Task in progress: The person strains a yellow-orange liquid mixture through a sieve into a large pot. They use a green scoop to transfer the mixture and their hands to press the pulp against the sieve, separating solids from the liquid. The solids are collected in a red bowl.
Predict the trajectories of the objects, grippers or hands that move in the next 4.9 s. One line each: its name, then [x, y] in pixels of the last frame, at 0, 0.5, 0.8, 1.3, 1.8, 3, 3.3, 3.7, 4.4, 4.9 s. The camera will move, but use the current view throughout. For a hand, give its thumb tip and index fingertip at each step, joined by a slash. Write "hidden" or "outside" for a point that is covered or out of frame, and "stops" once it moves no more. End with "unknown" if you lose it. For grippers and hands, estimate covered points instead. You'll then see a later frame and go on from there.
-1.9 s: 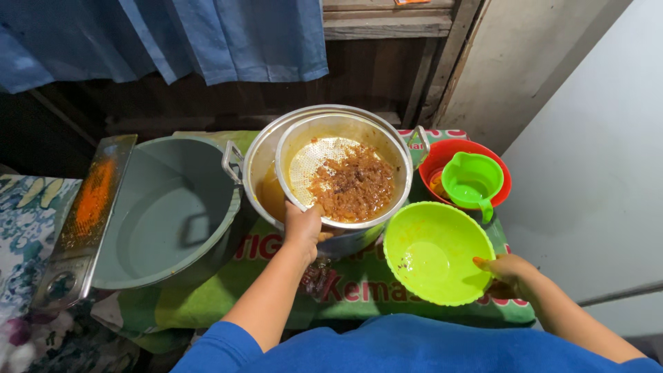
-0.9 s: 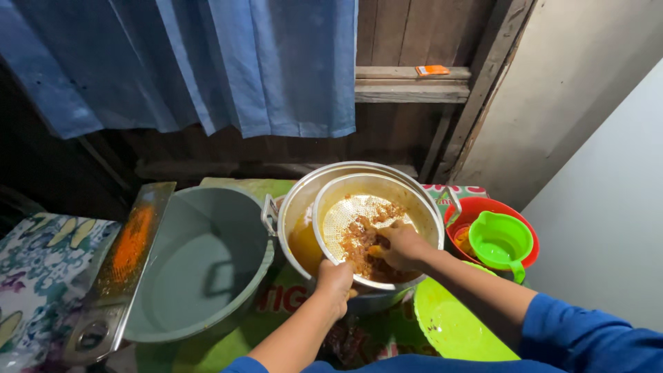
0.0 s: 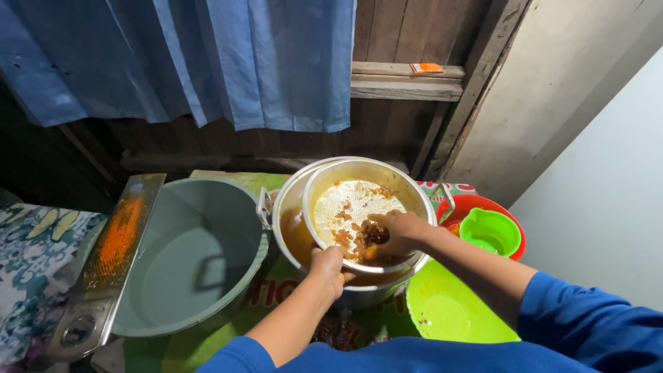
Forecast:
clump of brown pulp: [374, 234] [383, 228] [390, 206] [388, 206] [388, 201] [379, 210] [396, 214] [474, 261] [461, 330] [461, 330]
right hand: [374, 254]/[370, 216] [374, 217]/[370, 217] [381, 176]/[375, 192] [369, 175]/[377, 197] [372, 176]/[385, 205] [370, 189]/[376, 216] [385, 182]/[389, 211] [455, 244]/[463, 262] [433, 212]/[427, 213] [373, 236]/[366, 225]

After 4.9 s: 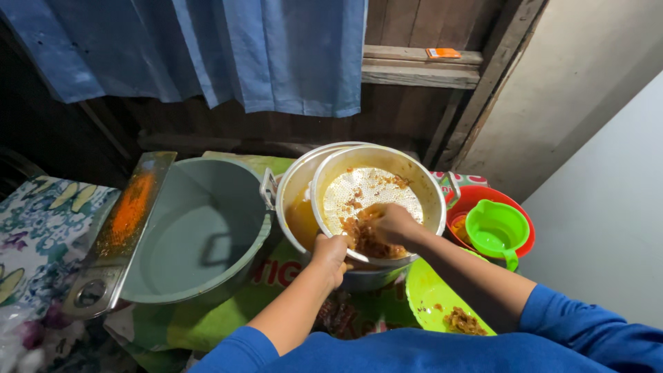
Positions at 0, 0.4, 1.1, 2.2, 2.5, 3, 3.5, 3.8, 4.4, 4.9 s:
round metal sieve: [378, 204] [378, 205] [379, 206] [377, 205] [376, 207] [365, 183] [369, 129] [371, 120] [374, 126] [373, 128]
clump of brown pulp: [369, 233] [369, 237] [393, 242] [379, 243] [381, 224] [386, 186] [384, 130] [381, 128] [380, 137] [382, 144]
left hand: [352, 241]/[347, 229] [351, 242]/[348, 232] [351, 244]/[348, 231] [352, 241]/[349, 228] [351, 234]/[349, 226] [334, 198]/[337, 204] [335, 144]/[347, 153] [335, 135]/[354, 143] [338, 138]/[355, 148] [339, 142]/[356, 151]
right hand: [377, 222]/[370, 212] [388, 195]/[396, 190] [383, 230]/[377, 227] [373, 244]/[381, 238] [358, 245]/[362, 242] [383, 161]/[384, 173] [385, 91]/[383, 115] [392, 93]/[388, 113] [378, 88]/[379, 116] [384, 98]/[379, 120]

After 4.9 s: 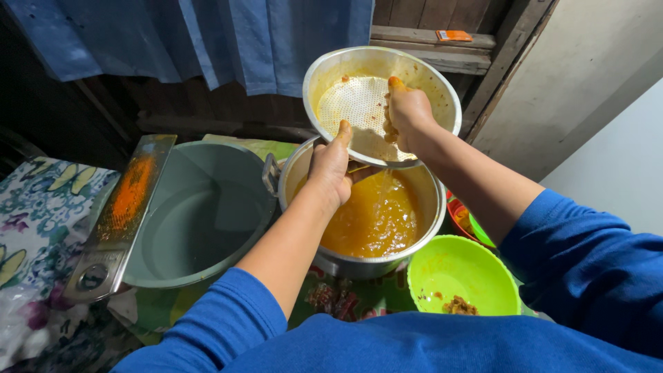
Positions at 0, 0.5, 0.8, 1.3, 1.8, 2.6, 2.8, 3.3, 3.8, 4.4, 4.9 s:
round metal sieve: [381, 107] [378, 110] [378, 112] [374, 123] [378, 128] [371, 131] [370, 133] [373, 137] [373, 143] [379, 147] [378, 149]
clump of brown pulp: [392, 120] [394, 124] [398, 125] [469, 150] [454, 285] [444, 291] stops
left hand: [346, 120]/[362, 131] [344, 124]/[358, 133] [344, 127]/[357, 135] [346, 138]/[359, 146] [350, 142]/[362, 150] [347, 149]/[352, 152] [348, 152]/[352, 155] [349, 160]/[350, 159] [350, 162]/[352, 163] [356, 166]/[359, 166] [357, 170]/[352, 167]
right hand: [393, 77]/[386, 101] [396, 81]/[388, 103] [395, 86]/[394, 107] [451, 128]/[474, 146] [461, 254]/[467, 264] [405, 174]/[393, 169] [413, 145]/[397, 139] [381, 171]/[376, 168] [435, 135]/[435, 150] [458, 240]/[458, 237] [452, 225]/[460, 227]

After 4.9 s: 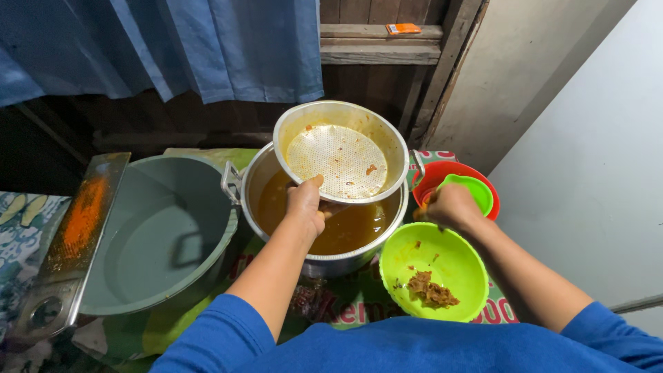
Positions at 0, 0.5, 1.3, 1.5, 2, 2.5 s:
round metal sieve: [341, 151] [363, 152] [480, 233] [472, 245] [472, 257] [470, 244]
green plastic scoop with handle: [467, 195] [467, 195] [467, 195] [467, 195] [482, 172] [535, 108]
left hand: [322, 175]/[318, 172] [328, 174]/[331, 174] [434, 237]/[435, 241] [430, 252]/[431, 252] [426, 260]/[426, 262] [431, 253]/[431, 254]
right hand: [423, 217]/[431, 218] [431, 155]/[445, 135] [543, 233]/[535, 227] [527, 232]/[528, 230] [475, 194]/[482, 208] [518, 164]/[524, 159]

